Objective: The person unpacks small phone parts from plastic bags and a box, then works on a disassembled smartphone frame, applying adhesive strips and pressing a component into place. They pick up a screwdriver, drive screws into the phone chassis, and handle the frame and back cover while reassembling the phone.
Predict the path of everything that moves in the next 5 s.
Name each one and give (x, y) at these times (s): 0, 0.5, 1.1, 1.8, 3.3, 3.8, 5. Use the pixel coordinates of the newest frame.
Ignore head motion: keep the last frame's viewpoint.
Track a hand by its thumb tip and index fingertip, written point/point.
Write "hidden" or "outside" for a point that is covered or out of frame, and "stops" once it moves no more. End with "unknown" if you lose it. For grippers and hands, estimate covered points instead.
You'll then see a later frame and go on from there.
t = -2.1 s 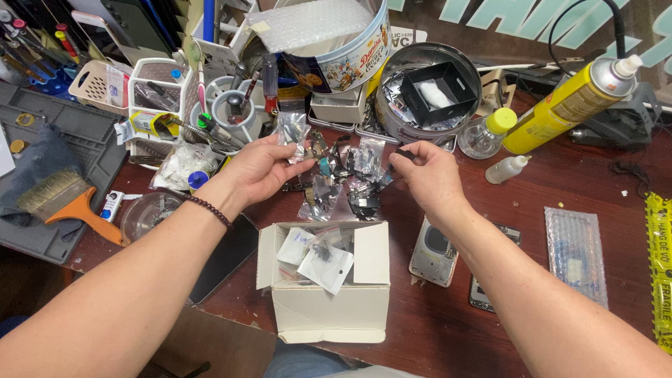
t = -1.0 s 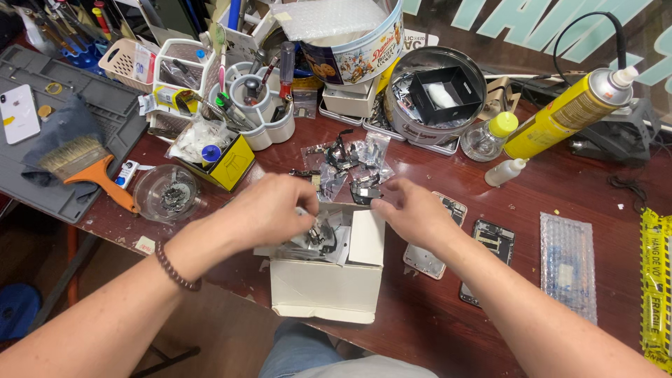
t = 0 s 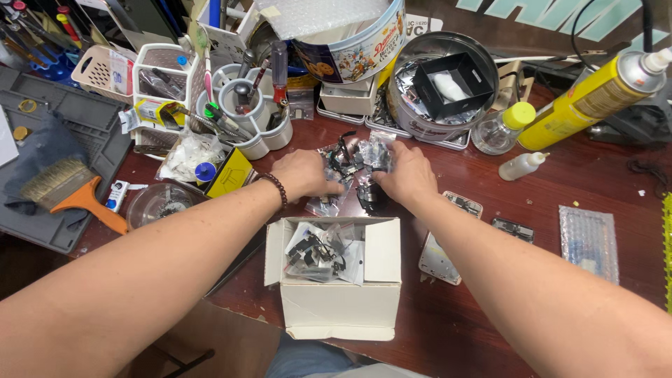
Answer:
bunch of clear parts bags: (375, 154) (394, 147) (390, 173) (392, 170) (392, 164) (356, 170) (375, 163)
left hand: (337, 193)/(313, 181) (309, 162)/(308, 162) (332, 159)/(318, 135) (313, 154)/(311, 152) (380, 176)/(387, 164) (352, 167)/(362, 154) (357, 136)/(386, 149)
right hand: (375, 179)/(391, 145) (403, 158)/(405, 138) (401, 176)/(399, 169) (402, 175)/(401, 169) (407, 170)/(405, 154) (430, 166)/(418, 160) (401, 186)/(407, 165)

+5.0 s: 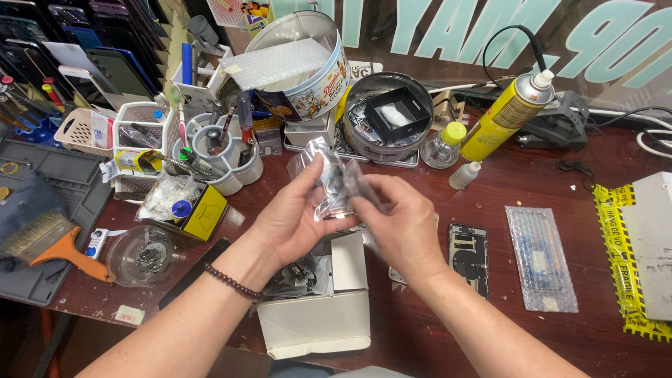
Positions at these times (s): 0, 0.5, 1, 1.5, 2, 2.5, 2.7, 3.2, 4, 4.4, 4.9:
white cardboard box: (313, 296) (313, 296) (313, 296) (314, 289) (305, 285) (307, 291) stops
bunch of clear parts bags: (332, 184) (325, 181) (292, 204) (319, 259) (290, 275) (290, 275) (290, 275) (290, 275) (290, 275) (290, 275) hidden
clear bag of black parts: (341, 217) (341, 217) (341, 217) (341, 217) (341, 217) (341, 217) (341, 217) (341, 217) (353, 204) (333, 204) (317, 266)
bunch of loose flex cables: (318, 179) (318, 179) (318, 179) (318, 179) (324, 179) (328, 177) (320, 179) (300, 184) (288, 184) (275, 205) (292, 274)
left hand: (315, 163)/(342, 171) (328, 176)/(337, 173) (303, 204)/(307, 194) (312, 288)/(312, 253) (308, 187)/(306, 181) (331, 194)/(315, 167) (320, 188)/(311, 175) (300, 188)/(301, 178) (295, 188)/(297, 182) (278, 213)/(295, 207) (287, 293)/(270, 270)
right hand: (358, 202)/(362, 183) (387, 197)/(361, 182) (343, 223)/(352, 190) (353, 246)/(358, 210) (375, 248)/(361, 230) (381, 211)/(377, 211) (369, 200)/(373, 194) (354, 197)/(356, 188) (353, 200)/(352, 186) (334, 200)/(326, 186) (320, 296)/(325, 269)

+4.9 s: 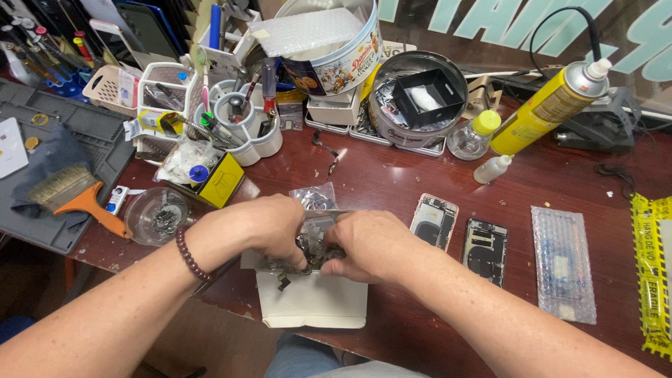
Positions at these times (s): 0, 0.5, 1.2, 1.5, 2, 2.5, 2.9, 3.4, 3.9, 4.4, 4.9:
white cardboard box: (313, 273) (311, 266) (307, 251) (313, 235) (313, 237) (324, 213) (337, 217) (341, 217) stops
small clear bag with handwriting: (291, 116) (291, 116) (291, 116) (291, 116) (291, 116) hidden hidden hidden hidden (352, 112) (372, 120)
clear bag of small connectors: (314, 197) (319, 198) (339, 161) (332, 160) (335, 159) (340, 133) (350, 181) stops
bunch of loose flex cables: (302, 252) (322, 195) stops
left hand: (296, 269)/(280, 245) (307, 210)/(300, 185) (325, 171)/(325, 160) (317, 167)/(312, 154) (321, 163)/(317, 152) (328, 135)/(326, 126) (322, 141)/(323, 134) (310, 154)/(297, 143) (299, 147)/(302, 140) (334, 121)/(350, 108) (345, 128)/(350, 122)
right hand: (328, 276)/(335, 250) (351, 221)/(359, 215) (367, 221)/(360, 216) (372, 201)/(369, 193) (373, 203)/(369, 194) (383, 171)/(382, 165) (393, 171)/(388, 166) (405, 176)/(401, 171) (402, 175)/(399, 169) (369, 120)/(365, 113) (395, 124)/(390, 116)

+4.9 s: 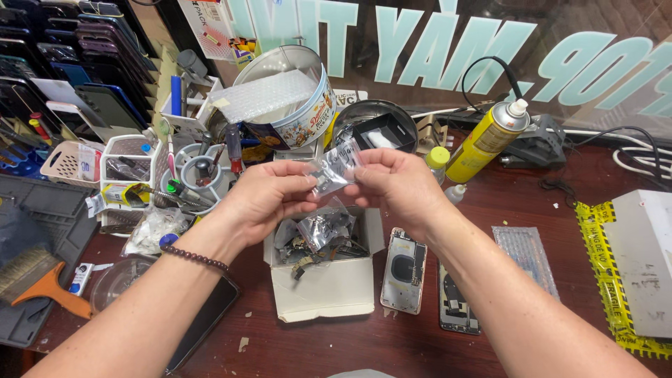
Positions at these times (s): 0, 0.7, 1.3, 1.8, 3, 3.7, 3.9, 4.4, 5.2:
white cardboard box: (323, 262) (323, 262) (319, 262) (325, 262) (322, 264) (319, 262) (316, 260) (317, 240) (311, 228)
small clear bag with handwriting: (334, 169) (336, 184) (348, 221) (348, 221) hidden hidden hidden hidden hidden
left hand: (310, 179)/(315, 172) (304, 182)/(309, 173) (297, 215)/(272, 212) (329, 206)/(322, 203) (296, 247)/(303, 233) (312, 193)/(311, 187) (337, 196)/(339, 203) (332, 211)/(331, 199) (259, 196)/(274, 197)
right hand: (355, 171)/(350, 163) (355, 202)/(353, 198) (376, 233)/(381, 226) (389, 219)/(403, 205) (362, 276)/(367, 245) (359, 305)/(360, 247) (358, 303)/(356, 246) (353, 250)/(358, 214) (339, 226)/(339, 199)

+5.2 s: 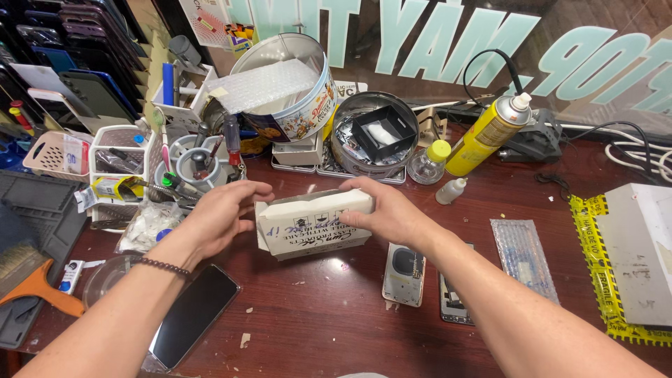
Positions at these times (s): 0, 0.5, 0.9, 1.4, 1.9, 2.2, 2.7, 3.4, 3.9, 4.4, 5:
bubble wrap sleeve: (523, 259) (523, 259) (523, 259) (523, 259) (523, 259) (516, 263) (502, 262) (507, 256) (546, 226) (548, 233) (566, 229)
phone back housing with blue film: hidden hidden hidden hidden hidden hidden hidden (502, 257) (534, 226) (527, 232) (537, 228)
left hand: (258, 189)/(273, 191) (276, 211)/(282, 197) (268, 192)/(278, 190) (297, 222)/(290, 198) (338, 182)/(338, 176) (403, 220)/(399, 214) (407, 260)/(401, 254) (491, 240)/(471, 241) (473, 196)/(475, 192) (459, 221)/(464, 215) (482, 212)/(486, 206)
right hand: (341, 220)/(340, 193) (355, 246)/(351, 235) (340, 206)/(345, 177) (337, 215)/(347, 193) (449, 251)/(453, 244) (512, 290)/(510, 287) (541, 292)/(531, 292) (523, 276)/(514, 272) (596, 248)/(584, 245) (613, 241)/(595, 231) (598, 245)/(584, 231)

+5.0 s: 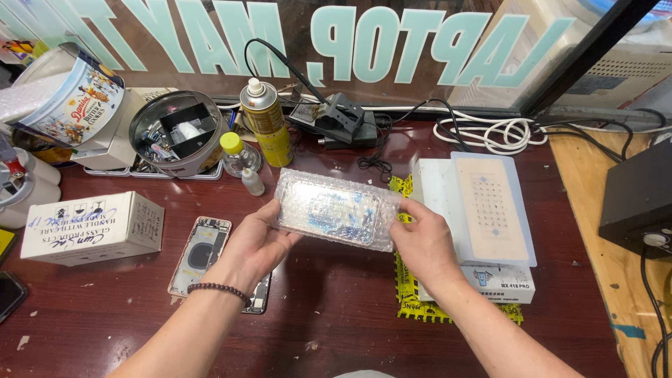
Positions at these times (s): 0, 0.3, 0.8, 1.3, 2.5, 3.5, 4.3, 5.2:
bubble wrap sleeve: (337, 210) (322, 208) (127, 132) (159, 138) stops
phone back housing with blue film: (337, 212) (326, 211) (330, 196) (331, 182) (372, 191) (381, 218) (381, 211) (376, 218)
tiny parts bag with tape: hidden hidden (336, 196) (346, 184) (370, 183) (392, 179) (405, 175) (390, 181)
left hand: (274, 200)/(291, 194) (257, 195)/(274, 188) (104, 160)/(110, 155) (228, 161)/(245, 169) (366, 217)/(374, 196) (378, 214)/(384, 211) (381, 207)/(387, 209) (375, 198)/(381, 208)
right hand: (394, 225)/(391, 211) (371, 219)/(360, 223) (378, 203)/(364, 207) (385, 183)/(372, 190) (386, 211)/(395, 190) (408, 177)/(402, 180) (424, 164)/(419, 170) (392, 182)/(391, 186)

